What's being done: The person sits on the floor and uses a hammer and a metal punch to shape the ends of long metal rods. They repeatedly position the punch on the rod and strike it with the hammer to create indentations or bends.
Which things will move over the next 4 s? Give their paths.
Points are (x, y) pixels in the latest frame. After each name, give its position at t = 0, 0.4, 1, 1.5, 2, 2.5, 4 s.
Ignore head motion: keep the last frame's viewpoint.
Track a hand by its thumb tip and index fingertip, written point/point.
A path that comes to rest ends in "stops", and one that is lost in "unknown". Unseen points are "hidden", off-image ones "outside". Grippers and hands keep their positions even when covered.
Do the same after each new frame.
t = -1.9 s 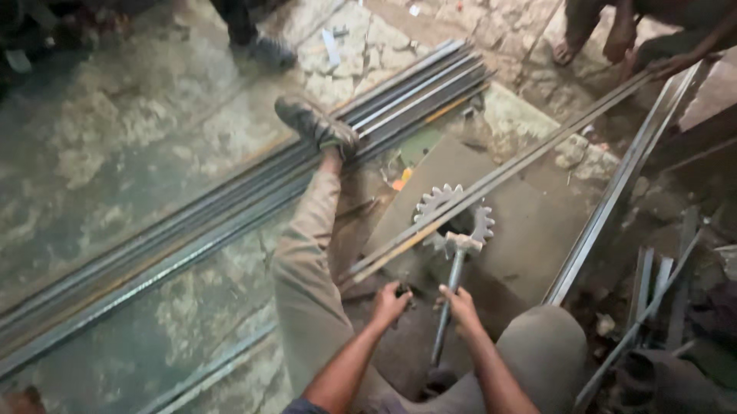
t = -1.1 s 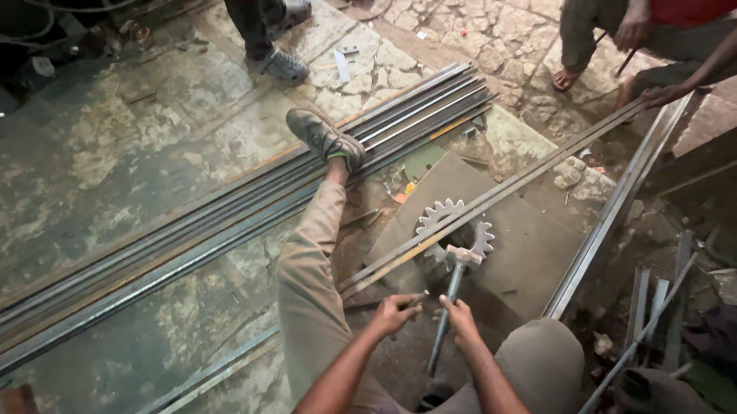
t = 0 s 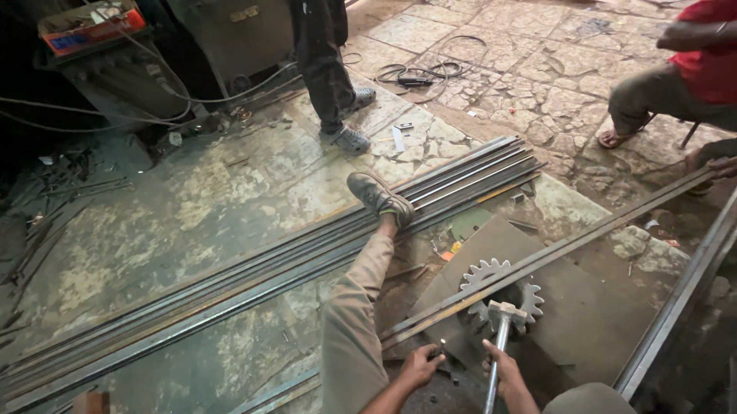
metal-handled hammer: (500, 345) (502, 344) (524, 382) (514, 390) (518, 387) (515, 386) (638, 399)
pointed metal punch: (438, 350) (433, 342) (427, 307) (443, 305) (466, 302) (464, 302) (500, 325)
pair of long metal rods: (541, 258) (541, 258) (502, 294) (464, 331) (474, 328) (467, 325) (485, 329)
left hand: (447, 355)/(440, 346) (444, 345)/(437, 346) (436, 311)/(434, 306) (449, 302)/(450, 306) (474, 300)/(477, 299) (472, 301)/(468, 300) (494, 332)/(501, 322)
right hand: (480, 335)/(487, 348) (480, 339)/(488, 349) (505, 385)/(513, 399) (496, 389)/(504, 399) (496, 393)/(501, 403) (492, 391)/(497, 400) (530, 381)/(542, 390)

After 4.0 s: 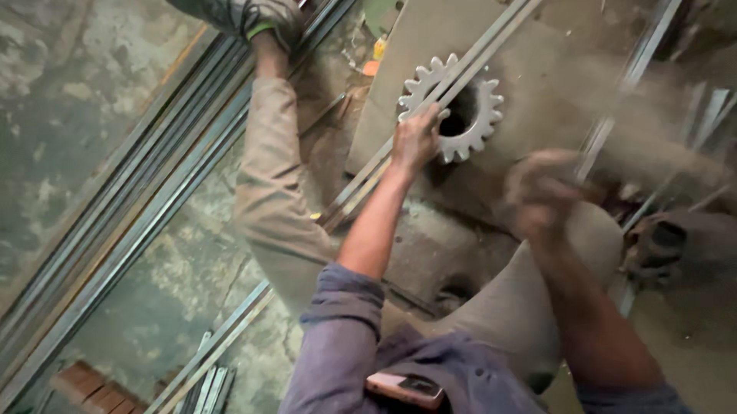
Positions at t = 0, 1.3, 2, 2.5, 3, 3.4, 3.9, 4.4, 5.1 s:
metal-handled hammer: (599, 155) (453, 192) (454, 196) (452, 201) (462, 199) stops
pointed metal punch: (438, 114) (348, 178) (351, 170) (345, 174) (351, 170) (361, 171) (360, 168) (345, 176) (356, 172)
pair of long metal rods: (420, 118) (453, 67) (472, 50) (408, 109) (382, 139) (382, 143) (392, 137) stops
left hand: (433, 124)/(438, 110) (347, 187)/(344, 169) (352, 182)/(346, 161) (348, 180)/(347, 157) (358, 183)/(346, 158) (365, 182)/(355, 156) (363, 180)/(356, 155) (361, 191)/(342, 179) (369, 183)/(355, 168)
right hand: (484, 176)/(496, 178) (431, 192)/(440, 199) (434, 193)/(441, 198) (431, 201)/(440, 210) (442, 202)/(446, 208) stops

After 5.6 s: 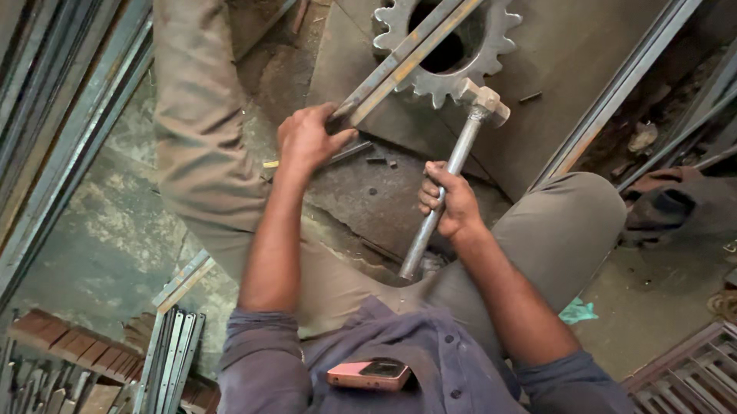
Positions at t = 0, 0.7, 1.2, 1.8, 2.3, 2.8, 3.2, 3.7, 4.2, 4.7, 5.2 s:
metal-handled hammer: (456, 161) (461, 160) (462, 158) (464, 158) (465, 151) (719, 201) (480, 139) (444, 161) (445, 159) (443, 161) (452, 159)
pointed metal punch: (339, 115) (366, 46) (364, 52) (370, 50) (393, 32) (424, 73) (390, 38) (345, 71) (364, 62) (361, 64) (375, 63)
pair of long metal rods: (386, 78) (399, 73) (399, 72) (406, 66) (408, 67) (425, 79) (408, 77) (389, 81) (392, 78) (391, 83) (399, 85)
left hand: (353, 129)/(334, 103) (365, 39)/(354, 40) (366, 45)/(360, 45) (378, 45)/(358, 38) (405, 41)/(400, 24) (422, 80)/(427, 63) (395, 56)/(397, 45) (357, 68)/(339, 55) (380, 63)/(362, 50) (377, 64)/(362, 50) (394, 71)/(386, 59)
right hand: (431, 166)/(432, 173) (435, 166)/(436, 169) (436, 165)/(437, 169) (436, 168)/(437, 172) (431, 169)/(441, 172) (510, 224)/(523, 198) (448, 173)/(460, 175) (414, 168)/(419, 169) (413, 168)/(417, 168) (412, 168)/(416, 170) (435, 162)/(429, 178)

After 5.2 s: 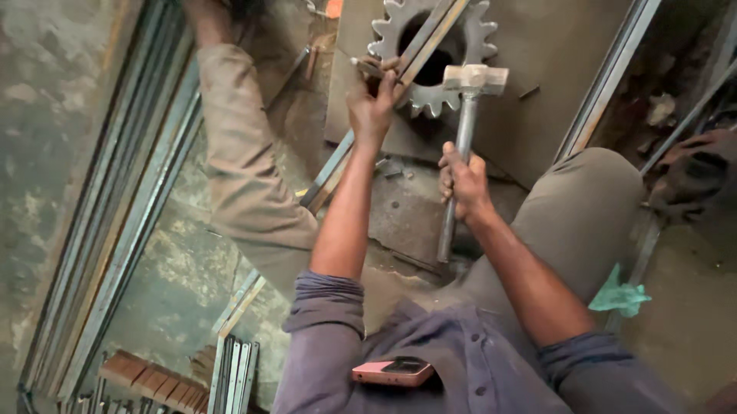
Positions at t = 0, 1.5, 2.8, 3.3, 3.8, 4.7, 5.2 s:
pointed metal punch: (371, 69) (335, 178) (337, 146) (346, 148) (354, 135) (342, 73) (346, 68)
pair of long metal rods: (397, 83) (395, 87) (389, 86) (384, 91) (384, 90) (390, 86) (389, 80)
left hand: (390, 71)/(380, 62) (331, 187)/(322, 180) (355, 166)/(328, 154) (357, 164)/(334, 150) (358, 155)/(339, 142) (350, 63)/(345, 61) (356, 60)/(349, 61)
right hand: (447, 147)/(446, 164) (445, 157)/(455, 160) (453, 146)/(457, 144) (454, 144)/(457, 143) (450, 149)/(453, 148) stops

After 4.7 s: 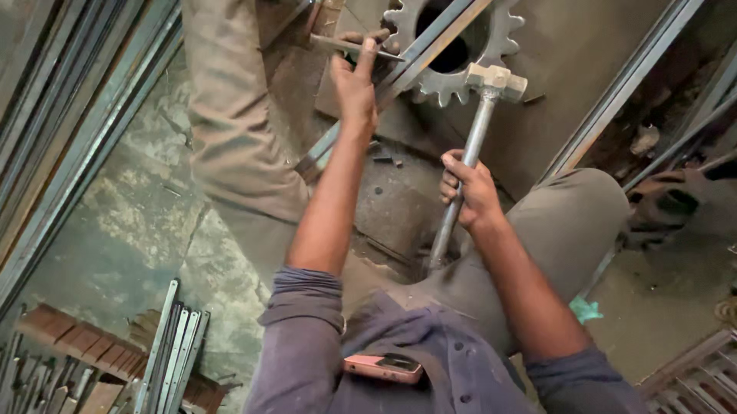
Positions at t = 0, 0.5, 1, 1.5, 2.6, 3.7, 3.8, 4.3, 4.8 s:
metal-handled hammer: (474, 144) (475, 140) (476, 142) (472, 145) (455, 146) (441, 150) stops
pointed metal punch: (357, 48) (363, 44) (366, 45) (371, 43) (368, 48) (371, 62) (370, 62) (371, 62) (396, 60)
pair of long metal rods: (403, 75) (404, 68) (404, 71) (402, 70) (422, 54) (408, 64) (407, 64) (410, 62) (413, 63)
left hand: (368, 40)/(362, 36) (375, 38)/(367, 38) (380, 40)/(373, 38) (388, 40)/(380, 30) (382, 53)/(380, 49) (384, 55)/(380, 54) (384, 57)/(382, 54) (385, 56)/(382, 54) (413, 61)/(408, 60)
right hand: (448, 158)/(450, 157) (447, 156)/(450, 157) (447, 157)/(451, 159) (443, 159)/(451, 160) (429, 169)/(441, 168) (417, 158)/(421, 161) (417, 157)/(421, 160) (418, 156)/(423, 160) (423, 151)/(425, 164)

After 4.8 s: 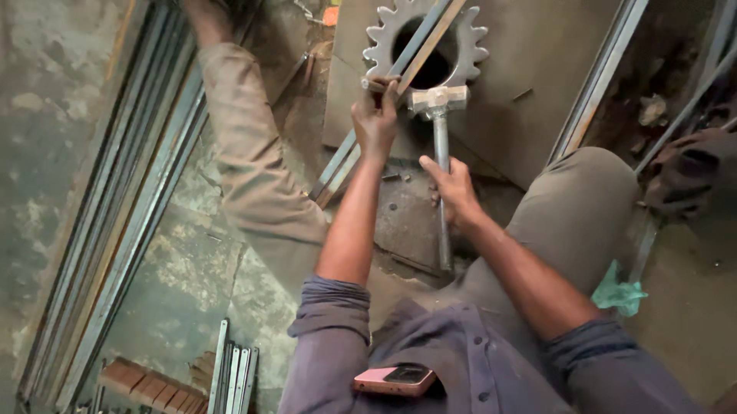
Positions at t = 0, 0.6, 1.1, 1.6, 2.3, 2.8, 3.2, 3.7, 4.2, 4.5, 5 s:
metal-handled hammer: (442, 158) (709, 197) (479, 141) (464, 132) (458, 135) (459, 132) (459, 135) (448, 130) (433, 114) (435, 106) (430, 87)
pointed metal punch: (378, 87) (409, 85) (335, 80) (344, 152) (351, 142) (331, 155) (339, 146) (362, 115) (321, 87) (332, 91) (347, 97)
pair of long metal rods: (394, 86) (411, 72) (410, 61) outside outside outside outside outside (402, 68) (402, 68) (389, 52)
left hand: (393, 85)/(389, 85) (412, 95)/(409, 87) (354, 84)/(355, 85) (352, 172)/(332, 148) (364, 159)/(341, 144) (351, 166)/(333, 161) (354, 157)/(344, 154) (378, 123)/(362, 122) (337, 101)/(326, 101) (404, 55)/(381, 43) (364, 100)/(336, 92)
right hand: (423, 161)/(430, 171) (665, 218)/(612, 163) (457, 161)/(470, 165) (441, 153)/(449, 152) (437, 150)/(444, 151) (437, 147)/(444, 146) (436, 147)/(441, 146) (425, 145)/(434, 144) (411, 128)/(418, 130) (412, 121)/(421, 118) (405, 101)/(413, 99)

